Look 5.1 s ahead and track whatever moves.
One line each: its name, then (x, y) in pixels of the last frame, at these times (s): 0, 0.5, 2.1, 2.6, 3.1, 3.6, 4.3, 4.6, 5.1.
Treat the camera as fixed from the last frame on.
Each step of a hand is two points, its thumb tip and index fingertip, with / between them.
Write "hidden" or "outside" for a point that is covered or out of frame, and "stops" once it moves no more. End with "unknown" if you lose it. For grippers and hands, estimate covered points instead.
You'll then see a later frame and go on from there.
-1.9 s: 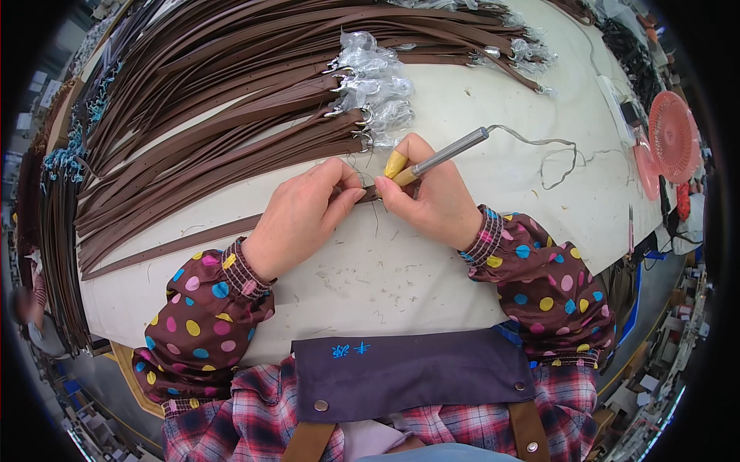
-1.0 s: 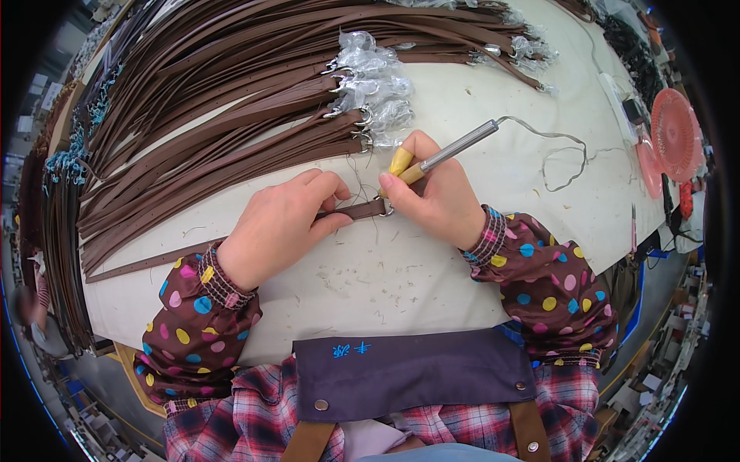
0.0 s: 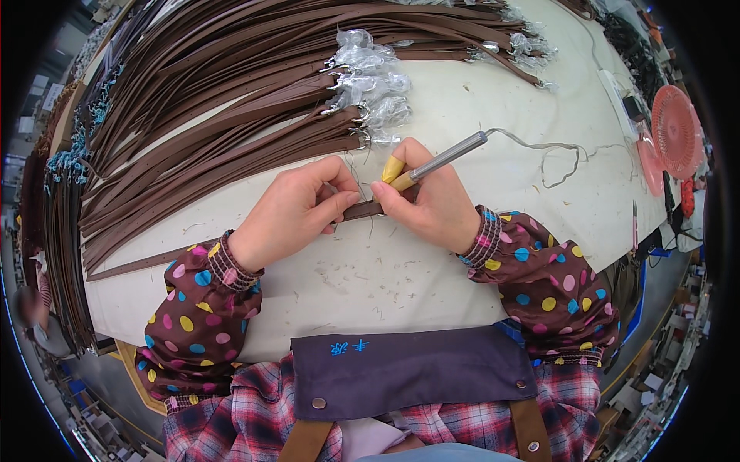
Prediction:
corded thread-burning pen with metal barrel: (437, 162) (436, 161) (448, 179) (443, 178) (441, 179) (440, 178) (454, 167) (442, 173) (440, 172)
brown leather strap with metal clasp: (220, 241) (219, 241) (233, 245) (235, 244) (233, 245) stops
left hand: (356, 198)/(348, 198) (355, 197)/(345, 199) (357, 226)/(353, 206) (355, 218)/(349, 211) unknown
right hand: (373, 190)/(393, 177) (373, 190)/(395, 175) (380, 203)/(399, 192) (378, 203)/(400, 190) (377, 204)/(398, 190) (377, 203)/(398, 189) (387, 185)/(406, 179) (378, 193)/(397, 184) (377, 193)/(397, 182)

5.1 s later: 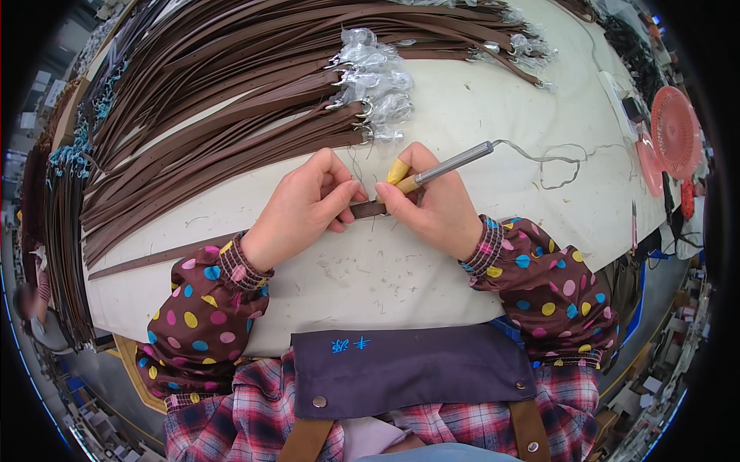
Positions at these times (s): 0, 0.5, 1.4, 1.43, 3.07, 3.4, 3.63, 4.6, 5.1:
corded thread-burning pen with metal barrel: (441, 169) (445, 167) (469, 167) (469, 166) (449, 189) (474, 155) (450, 143) (436, 158) (435, 157)
brown leather strap with metal clasp: (229, 238) (227, 238) (296, 255) stops
brown leather strap with metal clasp: hidden hidden hidden hidden (232, 234) (247, 231) (239, 233) (233, 236) (232, 235)
left hand: (354, 182)/(345, 188) (352, 183)/(343, 185) (320, 133)/(314, 111) (322, 133)/(315, 113) (352, 208)/(355, 189) (370, 208)/(362, 191) (359, 192)/(348, 192) stops
right hand: (379, 189)/(399, 179) (380, 187)/(400, 177) (403, 164)/(419, 151) (406, 163)/(422, 151) (414, 188)/(408, 173) (416, 162)/(405, 144) (386, 176)/(394, 167) (376, 188)/(395, 174) (376, 189)/(395, 174)

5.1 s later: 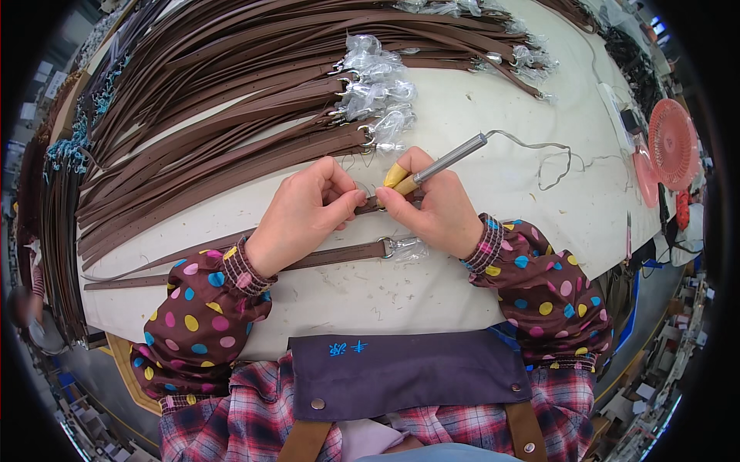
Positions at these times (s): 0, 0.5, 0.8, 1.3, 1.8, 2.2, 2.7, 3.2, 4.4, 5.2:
corded thread-burning pen with metal barrel: (437, 166) (436, 167) (435, 167) (439, 165) (438, 165) (438, 164) (466, 168) (452, 168) (438, 172) (458, 161)
right hand: (378, 196)/(397, 182) (377, 196)/(396, 182) (377, 196)/(396, 182) (379, 188)/(396, 176) (379, 188)/(397, 178) (378, 187)/(395, 175) (398, 182)/(411, 170) (388, 194)/(401, 182) (379, 201)/(397, 186) (396, 179)/(409, 170)

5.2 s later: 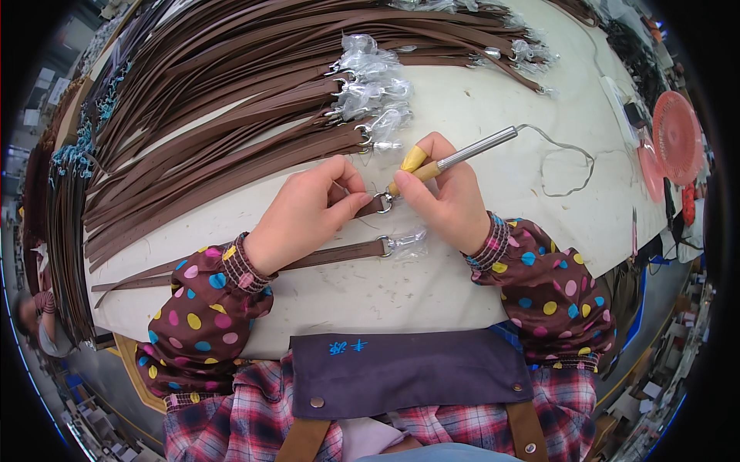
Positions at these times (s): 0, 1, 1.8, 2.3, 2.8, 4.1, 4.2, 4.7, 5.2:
corded thread-burning pen with metal barrel: (456, 158) hidden (435, 164) (434, 164) (444, 166) (435, 196) (434, 199) (452, 178) (418, 195)
brown leather strap with metal clasp: (227, 247) hidden (224, 246) (224, 247) (223, 247) (216, 234) (224, 229) (226, 250) (226, 250)
brown leather strap with metal clasp: hidden hidden hidden hidden hidden hidden hidden (232, 176) (221, 253)

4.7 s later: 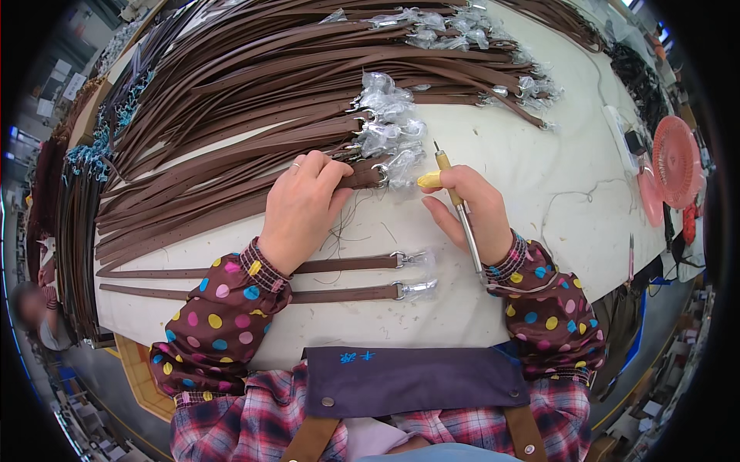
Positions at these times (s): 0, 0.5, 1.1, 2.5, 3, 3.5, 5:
corded thread-burning pen with metal barrel: (460, 211) (429, 227) (447, 224) (442, 209) (445, 204) (442, 203) (462, 194)
brown leather strap with metal clasp: (257, 199) (243, 270) (259, 249) (259, 250) (257, 250) hidden (263, 248)
left hand: (347, 193)/(343, 175) (348, 234)/(349, 221) (372, 240)/(367, 227) (364, 225)/(355, 224) (364, 216)/(352, 218) unknown
right hand: (426, 202)/(431, 184) (404, 225)/(399, 202) (407, 217)/(407, 197) (389, 228)/(408, 214) (391, 221)/(408, 208) (389, 219)/(407, 206) (410, 205)/(420, 198)

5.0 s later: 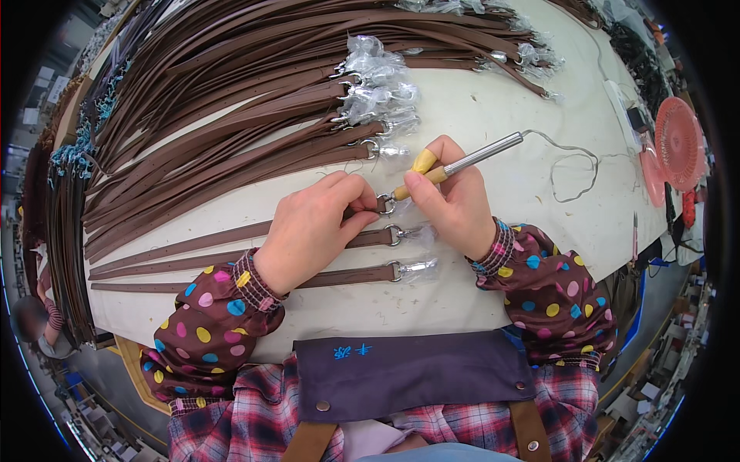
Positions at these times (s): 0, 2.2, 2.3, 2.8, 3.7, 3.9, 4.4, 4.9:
corded thread-burning pen with metal barrel: (460, 164) (443, 174) (443, 174) (441, 172) (433, 215) (440, 220) (459, 195) (467, 177)
brown leather strap with metal clasp: (308, 281) (308, 281) (308, 281) (308, 281) (308, 281) (188, 289) (273, 285) (273, 285)
brown leather strap with metal clasp: (231, 256) (231, 256) (231, 256) (231, 256) (231, 256) (232, 257) (274, 279) (274, 279)
brown leather strap with metal clasp: (245, 232) (240, 233) (241, 232) (241, 232) (239, 238) (239, 241) (275, 272) (275, 272)
left hand: (370, 218)/(362, 206) (357, 201)/(344, 200) (358, 200)/(346, 198) (357, 199)/(345, 197) (368, 228)/(360, 193) (370, 258)/(365, 211) (331, 181)/(332, 147) (341, 146)/(329, 128)
right hand: (403, 177)/(414, 170) (386, 190)/(404, 179) (384, 190)/(403, 179) (383, 190)/(402, 178) (396, 209)/(396, 185) (400, 216)/(401, 196) (425, 190)/(420, 177) (435, 170)/(433, 157)

